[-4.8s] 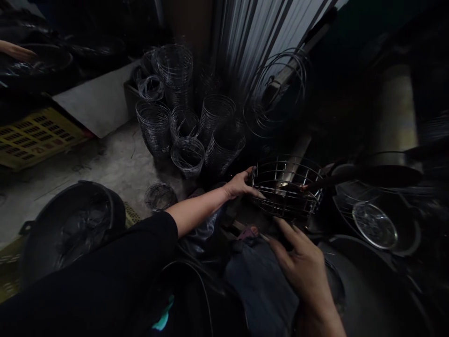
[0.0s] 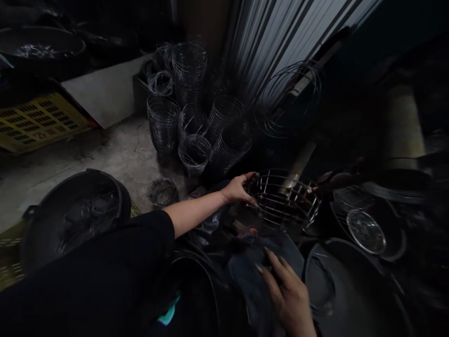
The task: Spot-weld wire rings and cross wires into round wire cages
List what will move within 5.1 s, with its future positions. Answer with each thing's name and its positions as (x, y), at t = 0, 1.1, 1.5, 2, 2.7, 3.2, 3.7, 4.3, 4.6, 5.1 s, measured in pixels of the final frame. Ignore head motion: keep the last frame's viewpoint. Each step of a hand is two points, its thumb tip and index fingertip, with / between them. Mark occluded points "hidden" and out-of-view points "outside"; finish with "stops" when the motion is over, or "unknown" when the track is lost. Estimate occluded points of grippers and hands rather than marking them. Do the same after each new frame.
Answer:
round wire cage: (285, 198) (285, 209) (293, 197) (296, 193) (295, 192) (269, 214) (273, 215) (298, 200) (297, 201) (298, 189)
left hand: (259, 210)/(260, 177) (262, 219)/(273, 182) (271, 208)/(279, 171) (275, 198)/(282, 165) (275, 196)/(267, 169) (255, 224)/(263, 182) (264, 228)/(270, 186) (285, 210)/(289, 170) (288, 207)/(289, 169) (293, 193)/(290, 158)
right hand: (265, 269)/(263, 248) (289, 230)/(281, 220) (300, 211)/(293, 205) (304, 200)/(301, 195) (278, 259)/(282, 246) (282, 267)/(284, 243) (274, 236)/(268, 221) (300, 215)/(289, 206) (302, 208)/(294, 202) (310, 209)/(322, 196)

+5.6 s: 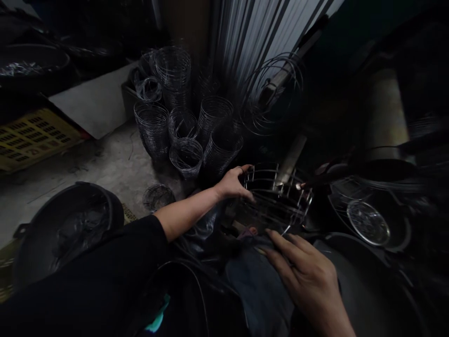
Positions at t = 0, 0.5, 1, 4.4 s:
round wire cage: (276, 197) (273, 213) (288, 204) hidden
left hand: (257, 204)/(256, 171) (265, 229)/(270, 187) (276, 215)/(282, 177) (136, 207)/(136, 200)
right hand: (271, 247)/(266, 234) (270, 234)/(264, 221) (286, 220)/(279, 213) unknown

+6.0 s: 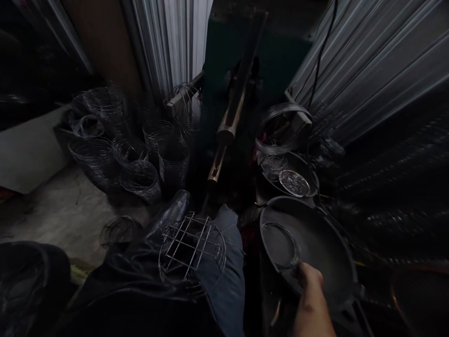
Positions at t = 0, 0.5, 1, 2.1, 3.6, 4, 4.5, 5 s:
round wire cage: (192, 249) (192, 249) (190, 248) (154, 273) (190, 254) stops
thin wire ring: hidden (144, 226) (149, 214) hidden hidden hidden hidden hidden
large wire ring: hidden hidden (276, 132) (176, 281) (193, 258) (188, 261) stops

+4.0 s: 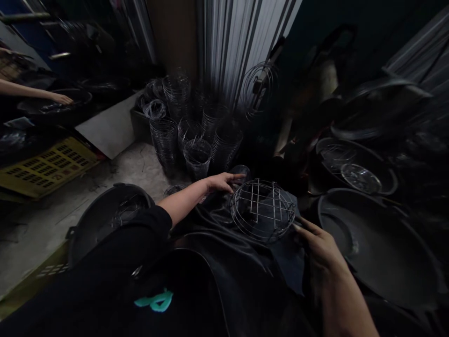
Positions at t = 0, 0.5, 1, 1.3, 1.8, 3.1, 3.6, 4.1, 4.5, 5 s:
left hand: (236, 194)/(247, 175) (245, 187)/(258, 169) (237, 195)/(259, 176) (238, 211)/(257, 178) (213, 150)/(206, 137) (247, 188)/(255, 170) (250, 186)/(255, 170) (249, 188)/(256, 172) (250, 185)/(257, 169) (250, 188)/(259, 173)
right hand: (291, 225)/(293, 213) (292, 216)/(295, 203) (285, 225)/(294, 210) (283, 226)/(293, 209) (291, 231)/(302, 220) (296, 223)/(288, 216) (297, 212)/(300, 205) (294, 213)/(296, 206) (294, 211)/(299, 202) (291, 216)/(294, 207)

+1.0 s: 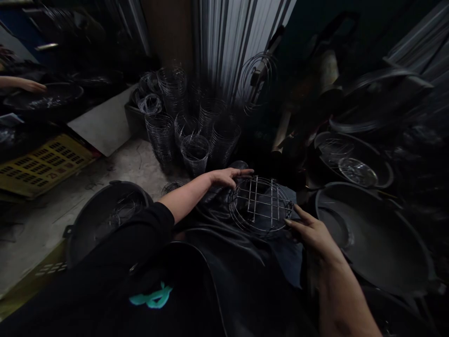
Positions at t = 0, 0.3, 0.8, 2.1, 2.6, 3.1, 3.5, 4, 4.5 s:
left hand: (234, 192)/(256, 173) (235, 208)/(254, 175) (209, 147)/(202, 134) (244, 185)/(252, 167) (247, 183)/(252, 167) (246, 185)/(253, 169) (247, 182)/(254, 166) (247, 185)/(256, 169) (248, 190)/(253, 175)
right hand: (282, 221)/(290, 206) (280, 222)/(290, 206) (287, 227)/(299, 216) (292, 219)/(285, 213) (293, 208)/(297, 201) (290, 209)/(293, 202) (291, 207)/(295, 198) (287, 213)/(291, 204) (285, 214)/(289, 203)

